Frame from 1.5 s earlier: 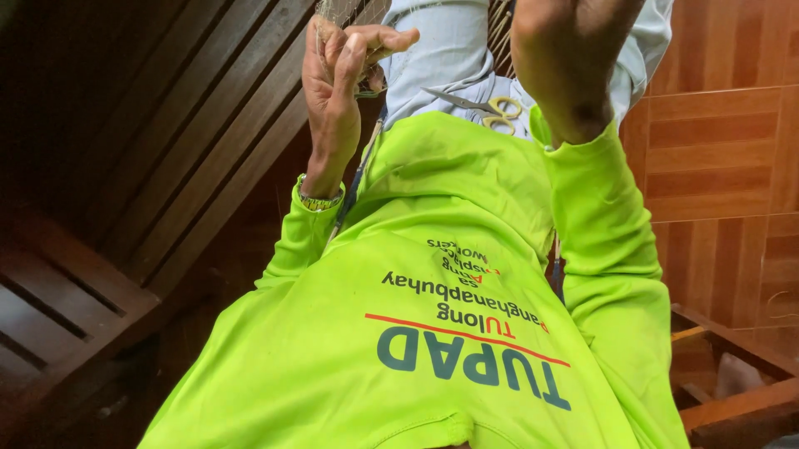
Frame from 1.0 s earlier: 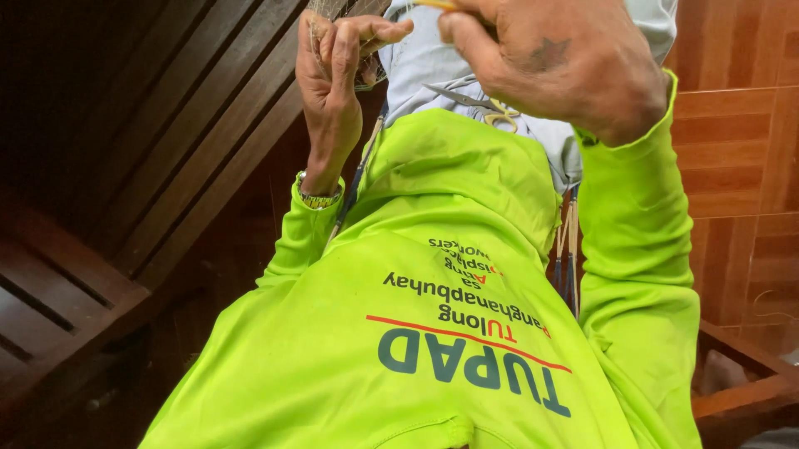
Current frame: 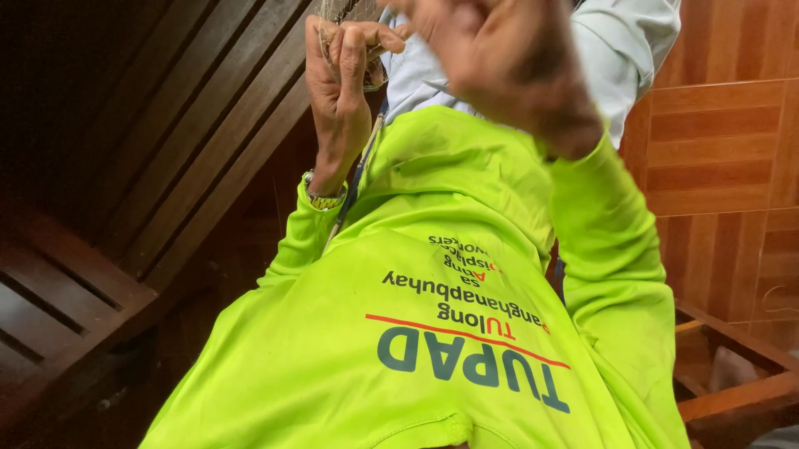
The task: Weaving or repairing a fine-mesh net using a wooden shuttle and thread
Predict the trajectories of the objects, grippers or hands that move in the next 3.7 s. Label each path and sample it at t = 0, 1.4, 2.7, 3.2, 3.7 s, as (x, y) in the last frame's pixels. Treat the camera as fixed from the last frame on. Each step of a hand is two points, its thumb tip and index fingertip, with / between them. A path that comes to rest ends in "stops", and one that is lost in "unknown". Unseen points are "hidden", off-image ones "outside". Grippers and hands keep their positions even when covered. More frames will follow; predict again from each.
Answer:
wooden netting shuttle: hidden (404, 46) (486, 57) (359, 67) (424, 25)
fine-mesh fishing net: (332, 12) (318, 44) (348, 23) (327, 5) (335, 13)
left hand: (355, 35)/(358, 55) (342, 37)/(344, 48) (363, 39)/(350, 65) (385, 52)/(338, 55) (356, 16)/(344, 46)

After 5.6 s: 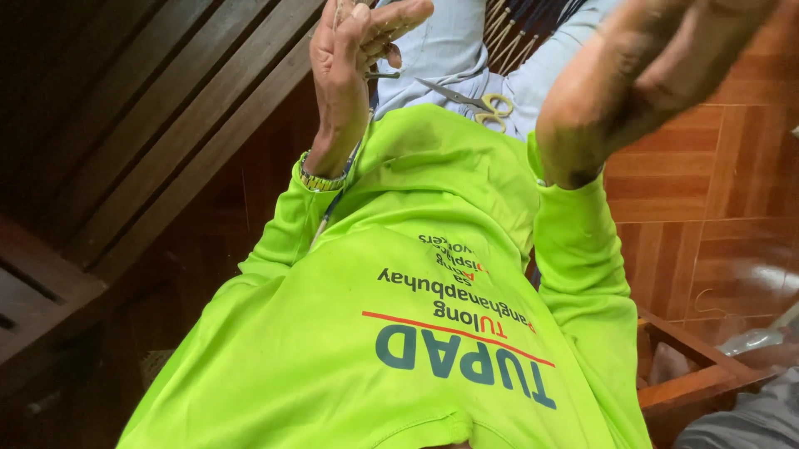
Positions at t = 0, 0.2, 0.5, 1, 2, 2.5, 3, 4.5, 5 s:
wooden netting shuttle: hidden hidden (487, 55) (495, 66) (512, 91) (433, 130) (429, 119) (431, 24) (414, 19)
fine-mesh fishing net: (347, 10) (348, 16) (352, 7) outside (372, 5) (375, 17) (378, 28) (399, 29) (384, 30)
left hand: (361, 11)/(377, 28) (362, 12)/(378, 24) (363, 14)/(381, 26) (379, 21)/(364, 42) outside/(414, 0) (408, 13)/(395, 20) outside/(378, 31) (381, 1)/(421, 20) (405, 28)/(408, 54)
right hand: outside outside (466, 57)/(500, 79) (403, 45)/(400, 77) (500, 104)/(484, 100) (422, 132)/(405, 144) (417, 119)/(409, 92) (449, 36)/(438, 19) (414, 31)/(421, 11)

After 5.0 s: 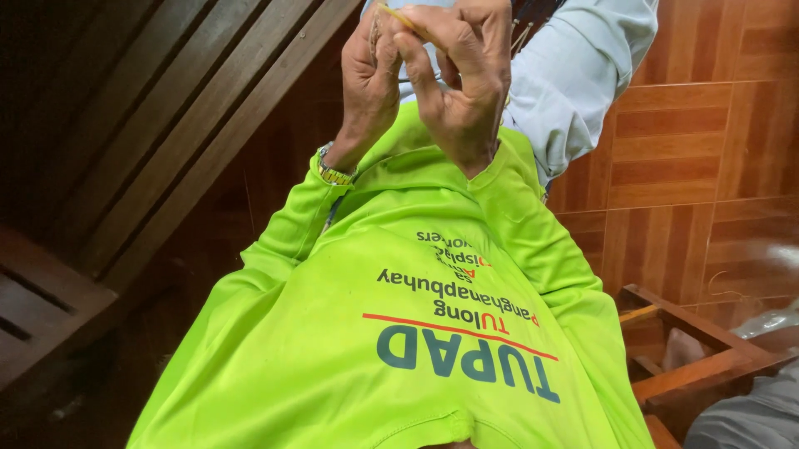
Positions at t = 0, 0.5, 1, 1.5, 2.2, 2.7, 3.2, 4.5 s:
wooden netting shuttle: (402, 19) (428, 23) (453, 27) (478, 31) (485, 64) hidden hidden (490, 138)
yellow-handled scissors: (476, 93) (476, 93) (476, 93) (476, 93) (476, 93) (476, 93) (476, 93) (497, 78)
fine-mesh fishing net: (375, 30) (361, 18) (357, 10) (351, 4) outside (372, 3) (394, 11) (399, 12)
left hand: (395, 27)/(400, 52) (394, 28)/(382, 38) (380, 27)/(361, 30) (381, 17)/(354, 37) (395, 2)/(370, 29) (421, 15)/outside (474, 50)/outside (470, 114)/outside

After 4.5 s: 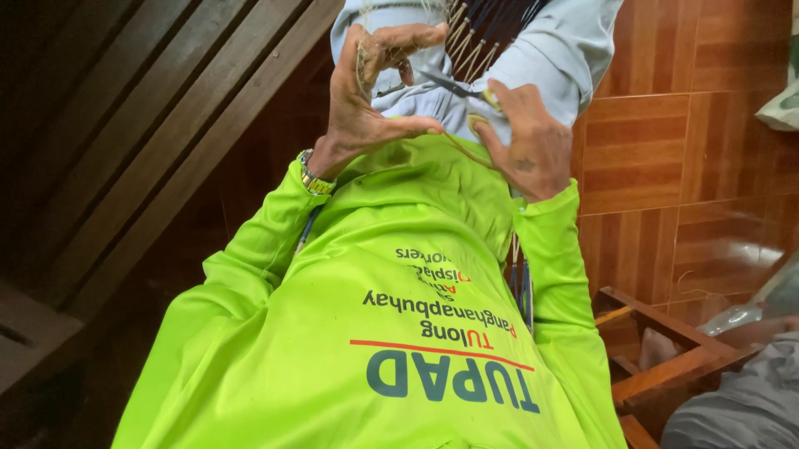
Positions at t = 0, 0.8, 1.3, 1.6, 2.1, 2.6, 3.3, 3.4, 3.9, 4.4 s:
wooden netting shuttle: (464, 150) (461, 148) (463, 149) (462, 146) (463, 150) (462, 131) (486, 86) (490, 79) (513, 37) (501, 17)
yellow-handled scissors: (467, 94) (466, 93) (466, 85) (463, 84) (465, 86) (488, 98) (457, 88) (460, 92) (463, 110) (463, 110)
fine-mesh fishing net: (368, 31) outside outside outside outside outside outside outside outside outside
left hand: (442, 129)/(355, 16) (443, 129)/(391, 21) (449, 129)/(406, 30) (449, 131)/(412, 38) (448, 132)/(403, 52) (434, 105)/(399, 41) (252, 23)/(287, 47) (244, 30)/(281, 57) (249, 34)/(287, 28) (172, 12)/outside
right hand: (476, 119)/(491, 78) (477, 120)/(511, 82) (473, 106)/(507, 74) (472, 104)/(504, 74) (474, 102)/(501, 75) (492, 110)/(511, 89) (447, 127)/(453, 116) (448, 127)/(455, 125) (487, 64)/(466, 64) (456, 24)/(443, 22)

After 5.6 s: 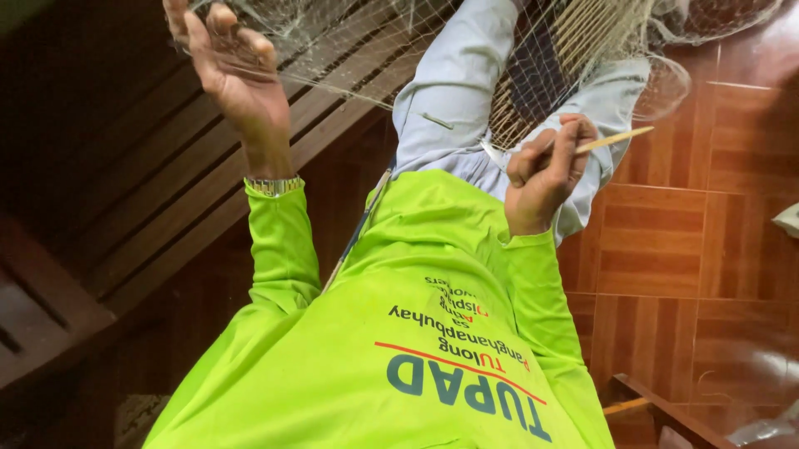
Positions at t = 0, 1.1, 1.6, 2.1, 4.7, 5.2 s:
wooden netting shuttle: (602, 142) hidden hidden (772, 110) (597, 147) (597, 144)
fine-mesh fishing net: (456, 56) (596, 47) (521, 64) (533, 98) (501, 112) (495, 101)
left hand: (188, 24)/outside (331, 21)/outside (394, 65)/(421, 51) (394, 74)/(435, 75) unknown

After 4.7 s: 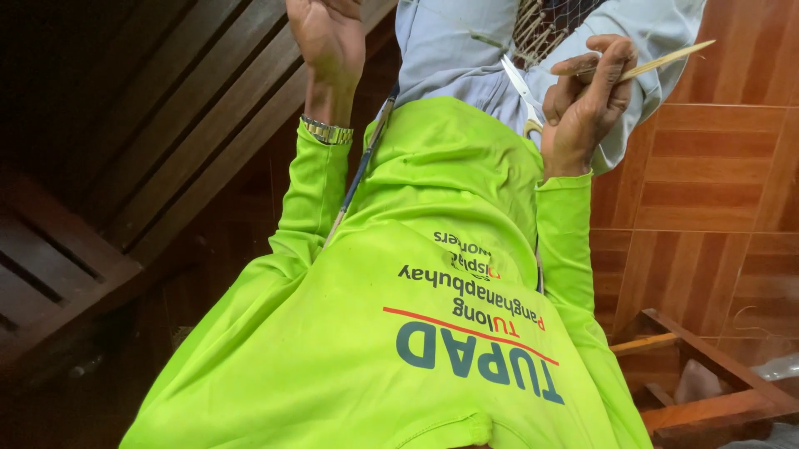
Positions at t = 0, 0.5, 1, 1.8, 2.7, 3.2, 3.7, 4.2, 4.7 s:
wooden netting shuttle: (652, 65) (651, 60) (641, 60) (640, 77) outside (784, 76) outside outside outside
fine-mesh fishing net: (524, 25) (518, 9) outside outside outside outside outside outside outside
right hand: (624, 50)/(590, 51) (621, 46)/(591, 46) (609, 48)/(579, 47) (620, 60)/(615, 16) outside (774, 45)/outside outside outside outside

